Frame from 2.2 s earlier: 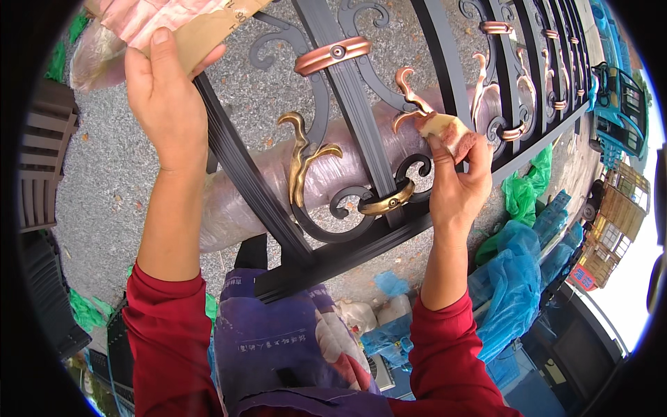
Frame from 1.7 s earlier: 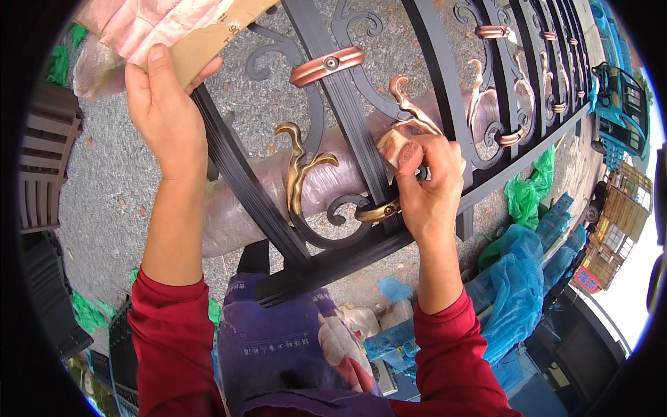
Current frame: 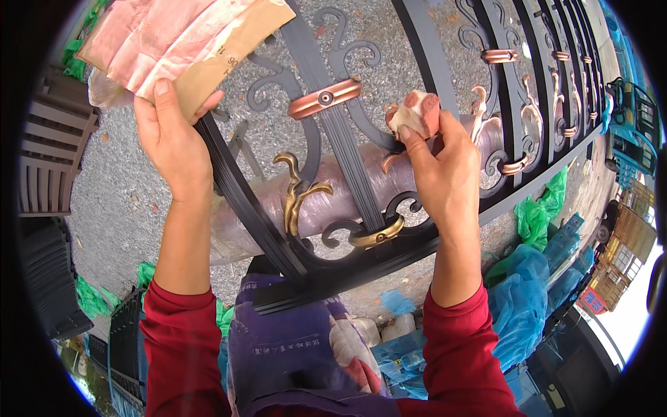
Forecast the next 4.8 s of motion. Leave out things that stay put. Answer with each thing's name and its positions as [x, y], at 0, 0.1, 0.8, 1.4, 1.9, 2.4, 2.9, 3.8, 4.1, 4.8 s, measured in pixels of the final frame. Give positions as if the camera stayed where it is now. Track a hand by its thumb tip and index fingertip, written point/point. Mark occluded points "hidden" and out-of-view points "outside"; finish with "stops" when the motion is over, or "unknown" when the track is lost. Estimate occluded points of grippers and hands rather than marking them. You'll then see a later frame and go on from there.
cardboard sheet smeared with copper-pink paint: [177, 44] [176, 44] [201, 27] [214, 25] [218, 26] [209, 32] [250, 82] [261, 148] [256, 149] [170, 23]
small paint-stained yellow sponge: [414, 115] [430, 130] [436, 167] [441, 184] [458, 204] [467, 218] [456, 239] [285, 192] [226, 212] [344, 205]
left hand: [159, 79]/[173, 72] [157, 82]/[169, 74] [164, 77]/[180, 68] [159, 76]/[178, 56] [166, 76]/[182, 57] [159, 82]/[176, 59] [215, 149]/[235, 121] [231, 215]/[248, 180] [221, 218]/[237, 191] [189, 35]/[197, 22]
right hand: [416, 139]/[426, 132] [425, 146]/[436, 138] [427, 176]/[444, 168] [443, 188]/[450, 180] [446, 207]/[455, 206] [452, 214]/[456, 227] [436, 237]/[459, 228] [278, 181]/[275, 142] [238, 209]/[233, 185] [324, 221]/[344, 205]

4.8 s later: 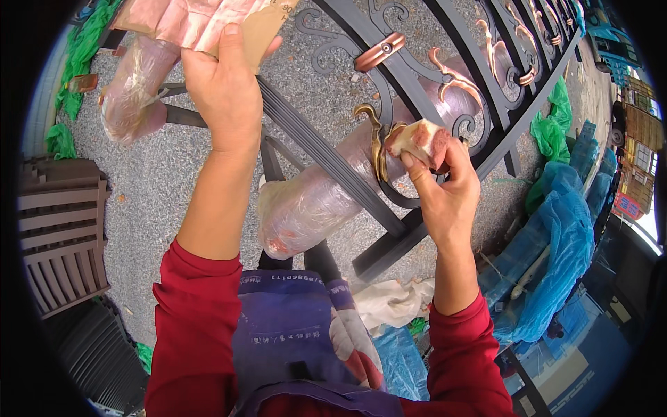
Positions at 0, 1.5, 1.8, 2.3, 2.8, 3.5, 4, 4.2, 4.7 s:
small paint-stained yellow sponge: [418, 143] [398, 111] [404, 162] [413, 148] [406, 156] [420, 166] [418, 173] [405, 188] [415, 190]
left hand: [232, 22]/[229, 13] [237, 20]/[228, 7] [235, 21]/[226, 7] [235, 22]/[226, 9] [230, 18]/[230, 12] [230, 21]/[231, 18] [228, 21]/[231, 27] [231, 21]/[235, 28] [230, 24]/[228, 22]
right hand: [405, 163]/[418, 143] [399, 137]/[406, 120] [410, 178]/[414, 164] [411, 167]/[416, 150] [401, 173]/[413, 159] [417, 182]/[423, 167] [418, 170]/[416, 159] [412, 183]/[399, 168] [420, 192]/[406, 173]

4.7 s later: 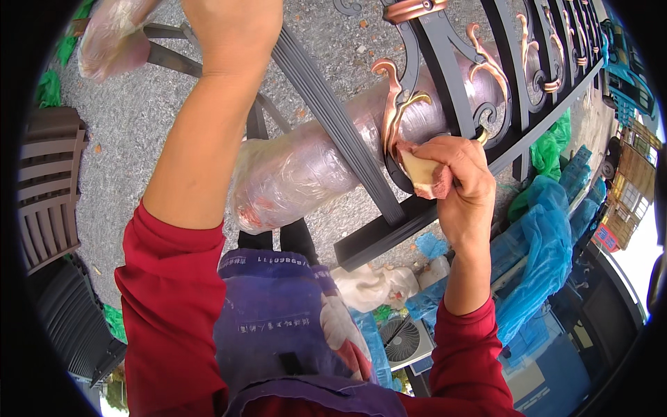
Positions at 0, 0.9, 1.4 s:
small paint-stained yellow sponge: [424, 172] [435, 145] [429, 129]
right hand: [428, 175]/[418, 150] [439, 150]/[433, 124] [437, 132]/[433, 114]

